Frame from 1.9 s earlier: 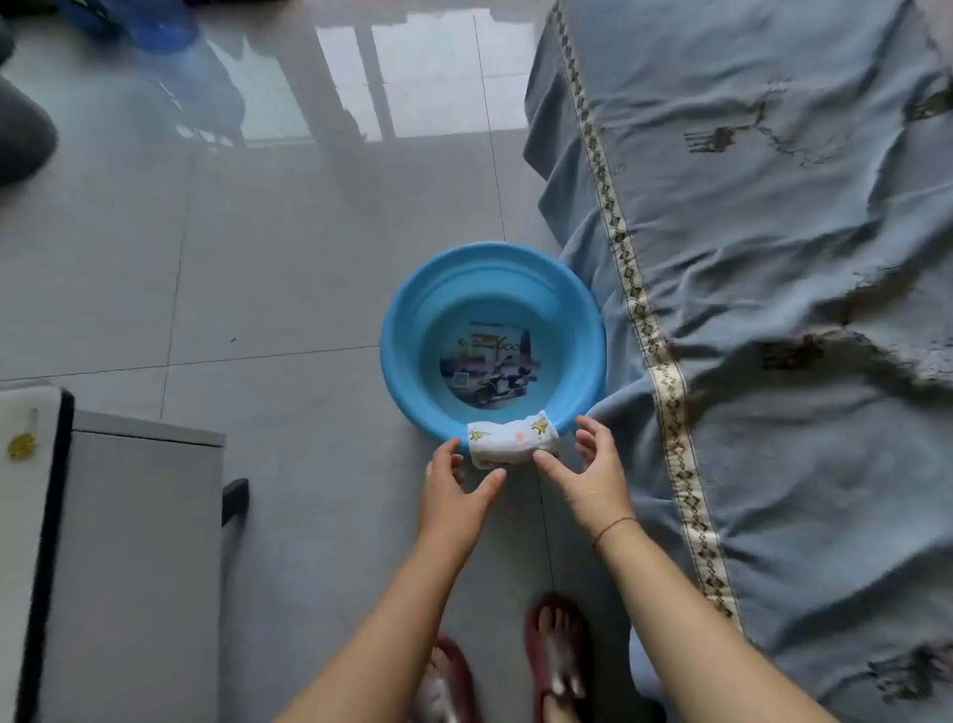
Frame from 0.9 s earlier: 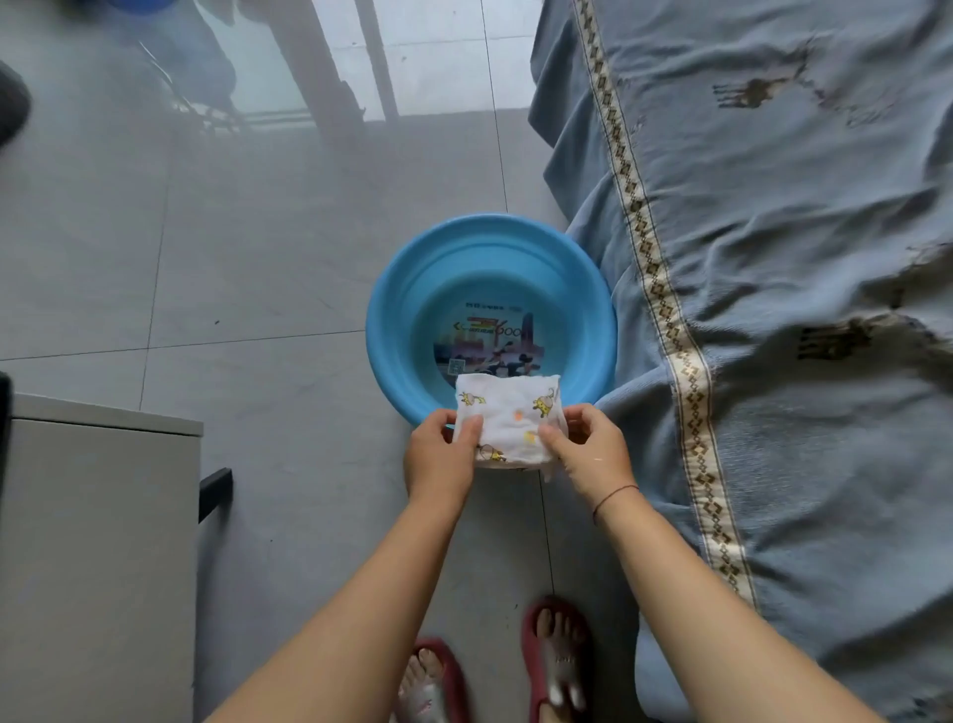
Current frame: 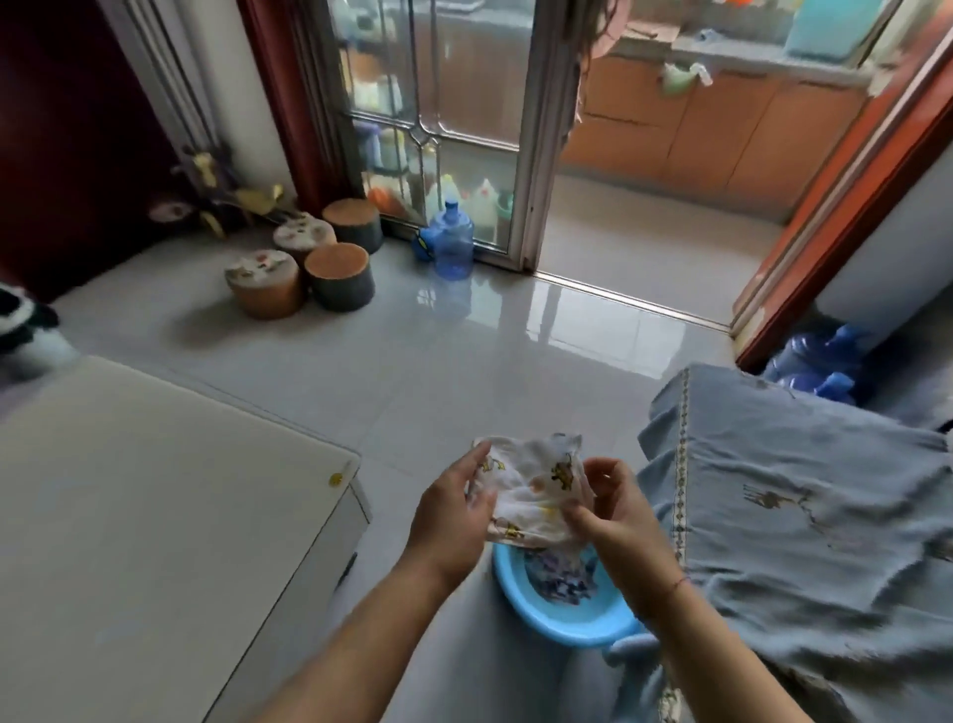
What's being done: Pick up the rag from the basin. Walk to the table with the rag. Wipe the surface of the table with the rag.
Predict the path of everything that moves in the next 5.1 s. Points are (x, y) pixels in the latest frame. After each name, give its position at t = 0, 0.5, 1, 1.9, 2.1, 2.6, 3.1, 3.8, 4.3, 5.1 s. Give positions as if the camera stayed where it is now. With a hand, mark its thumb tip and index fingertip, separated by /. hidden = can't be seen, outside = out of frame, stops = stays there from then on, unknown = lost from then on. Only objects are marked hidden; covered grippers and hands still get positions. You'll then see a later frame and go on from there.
white patterned rag: (529, 490) outside hidden hidden hidden hidden hidden hidden hidden hidden
left hand: (489, 485)/(490, 436) outside unknown
right hand: (562, 502)/(571, 473) (55, 592)/outside unknown

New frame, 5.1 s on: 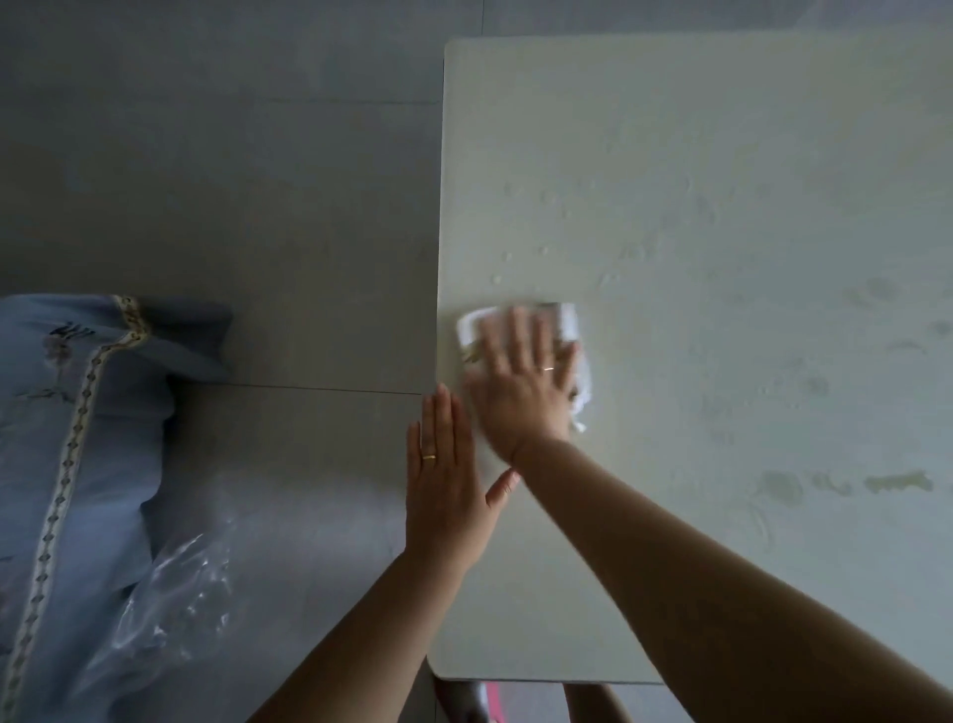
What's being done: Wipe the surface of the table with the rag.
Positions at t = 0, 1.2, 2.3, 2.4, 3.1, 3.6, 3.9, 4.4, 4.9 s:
white patterned rag: (524, 365) (526, 263) (587, 152) (595, 153) (505, 133) (510, 77) (480, 91) (585, 88) (653, 136)
left hand: (512, 468)/(450, 405) (521, 388)/(454, 349) (513, 234)/(454, 200) (511, 234)/(457, 201) (511, 240)/(475, 200) (509, 244)/(474, 202) (508, 243)/(474, 200) (508, 243)/(473, 206) (560, 289)/(521, 249)
right hand: (476, 365)/(491, 313) (492, 286)/(491, 233) (548, 157)/(563, 113) (551, 141)/(579, 105) (476, 148)/(471, 103) (477, 90)/(482, 48) (442, 98)/(448, 57) (542, 86)/(566, 48) (609, 129)/(642, 97)

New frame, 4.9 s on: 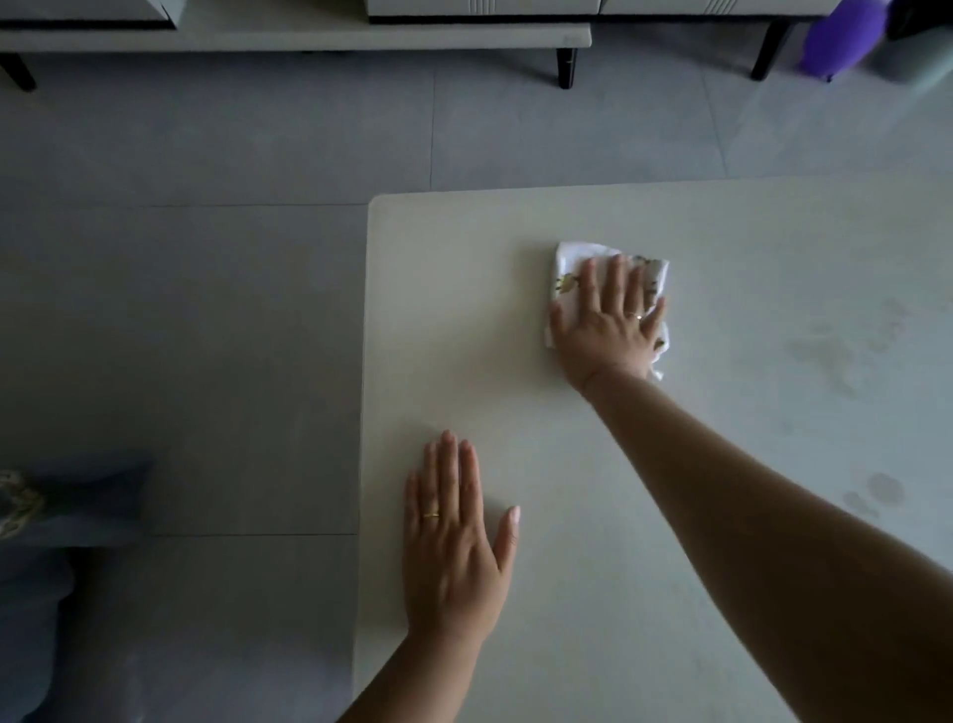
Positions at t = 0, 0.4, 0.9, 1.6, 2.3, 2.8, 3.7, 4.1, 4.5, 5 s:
white patterned rag: (608, 304) (667, 380) (673, 448) (667, 524) (691, 624) outside outside outside outside outside
left hand: (511, 507)/(462, 450) (507, 505)/(460, 447) (503, 507)/(462, 445) (518, 586)/(476, 518) (527, 661)/(490, 584) outside/(492, 642) outside outside outside outside
right hand: (557, 299)/(592, 260) (618, 381)/(652, 331) (619, 444)/(655, 395) (611, 508)/(634, 441) (631, 596)/(673, 528) (657, 697)/(709, 626) outside outside outside outside

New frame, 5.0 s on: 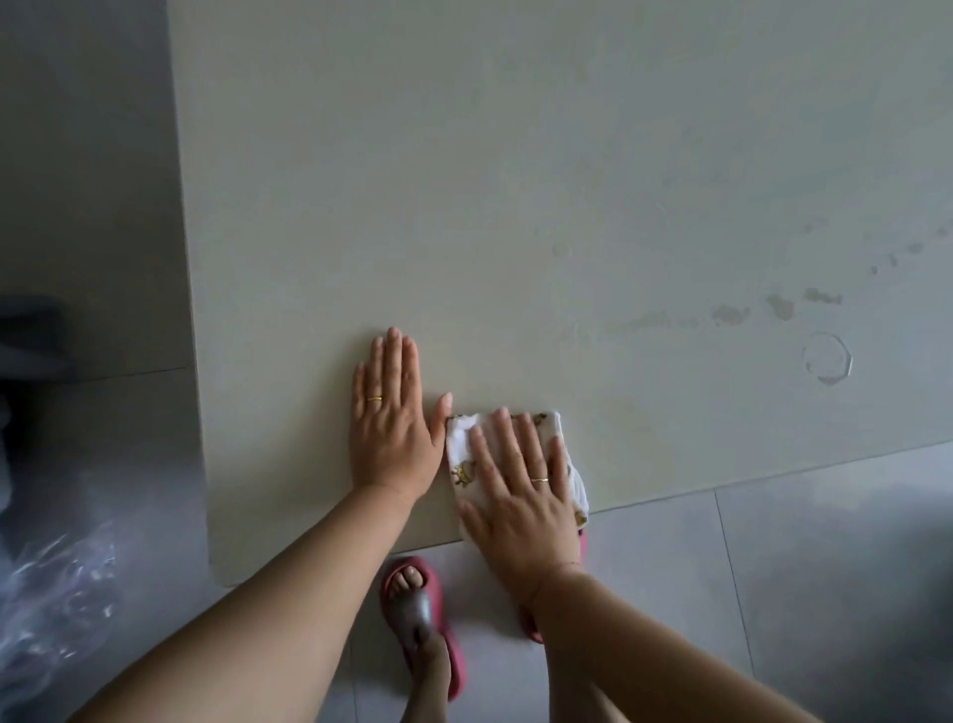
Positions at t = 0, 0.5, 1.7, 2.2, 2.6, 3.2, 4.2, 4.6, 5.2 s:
white patterned rag: (515, 474) (516, 419) (590, 238) (576, 186) (510, 190) (533, 132) (548, 44) (517, 38) outside
left hand: (441, 393)/(402, 344) (437, 400)/(401, 345) (458, 278)/(426, 237) (446, 250)/(409, 212) (441, 253)/(410, 215) (440, 254)/(409, 216) (442, 111)/(408, 78) (437, 122)/(408, 85) (444, 105)/(410, 74)
right hand: (465, 498)/(477, 430) (469, 434)/(482, 371) (550, 252)/(556, 199) (537, 197)/(544, 149) (480, 215)/(472, 167) (501, 150)/(501, 100) (514, 48)/(521, 6) (489, 54)/(480, 11) outside

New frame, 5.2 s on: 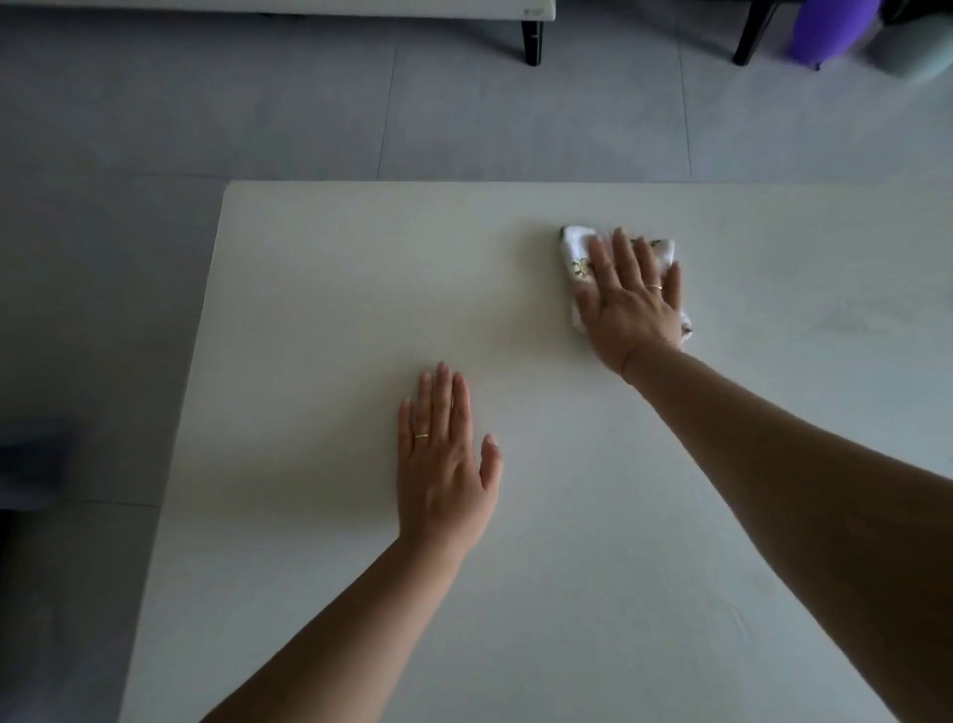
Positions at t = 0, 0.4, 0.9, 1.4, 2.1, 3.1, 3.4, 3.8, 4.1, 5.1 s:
white patterned rag: (625, 283) (594, 247) (591, 212) (648, 216) (762, 283) (791, 354) (768, 367) (782, 435) (688, 516) (741, 667)
left hand: (485, 434)/(454, 376) (520, 356)/(481, 305) (522, 357)/(481, 306) (521, 358)/(479, 307) (567, 378)/(515, 321) (626, 435)/(574, 376) (625, 432)/(574, 375) (611, 448)/(566, 390) (661, 589)/(614, 525) outside/(605, 638)
right hand: (585, 282)/(599, 237) (559, 254)/(562, 206) (544, 209)/(563, 166) (609, 214)/(618, 170) (713, 279)/(740, 234) (748, 351)/(769, 301) (722, 360)/(751, 313) (742, 438)/(750, 382) (647, 524)/(650, 459) (695, 682)/(696, 599)

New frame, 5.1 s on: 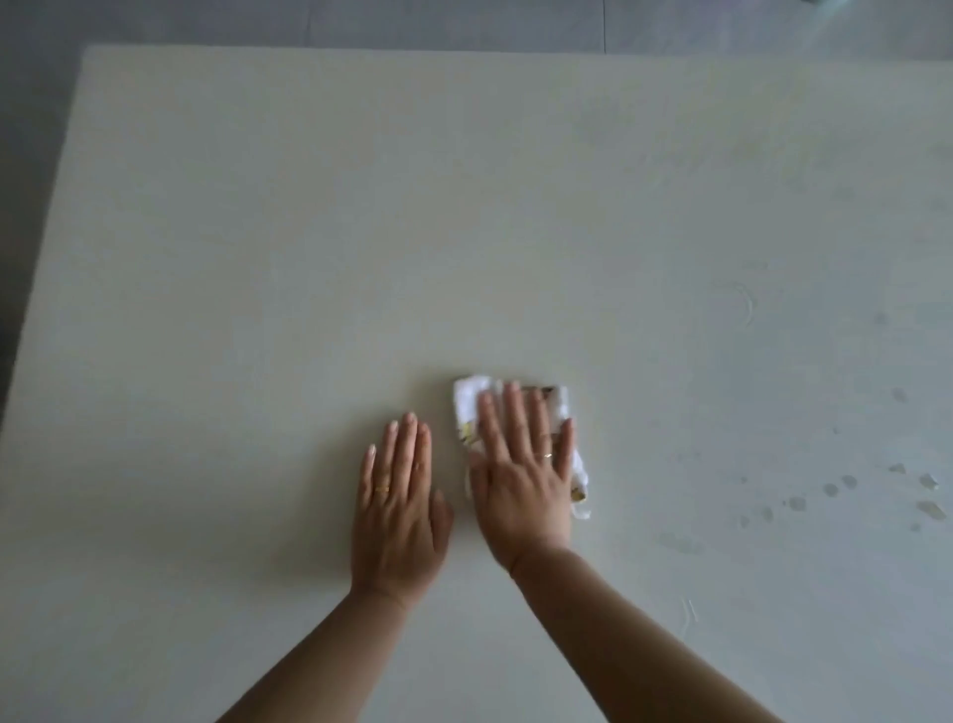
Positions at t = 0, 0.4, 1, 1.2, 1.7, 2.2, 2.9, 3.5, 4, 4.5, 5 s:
white patterned rag: (518, 441) (630, 442) (557, 570) (505, 611) (501, 679) (660, 679) (673, 697) (677, 668) (682, 588) (709, 503) (700, 443)
left hand: (434, 486)/(417, 431) (431, 509)/(410, 449) (418, 607)/(406, 538) (418, 623)/(404, 555) (420, 625)/(403, 552) (442, 626)/(418, 553) (566, 626)/(526, 560) (561, 624)/(525, 561) (566, 619)/(522, 561) (588, 511)/(546, 456) (579, 456)/(540, 404)
right hand: (479, 453)/(490, 395) (590, 440)/(614, 388) (512, 567)/(545, 505) (466, 635)/(467, 566) (461, 708)/(463, 633) (614, 660)/(631, 596) (629, 690)/(651, 620) (633, 672)/(631, 600) (634, 586)/(641, 522) (662, 488)/(685, 432) (656, 427)/(682, 378)

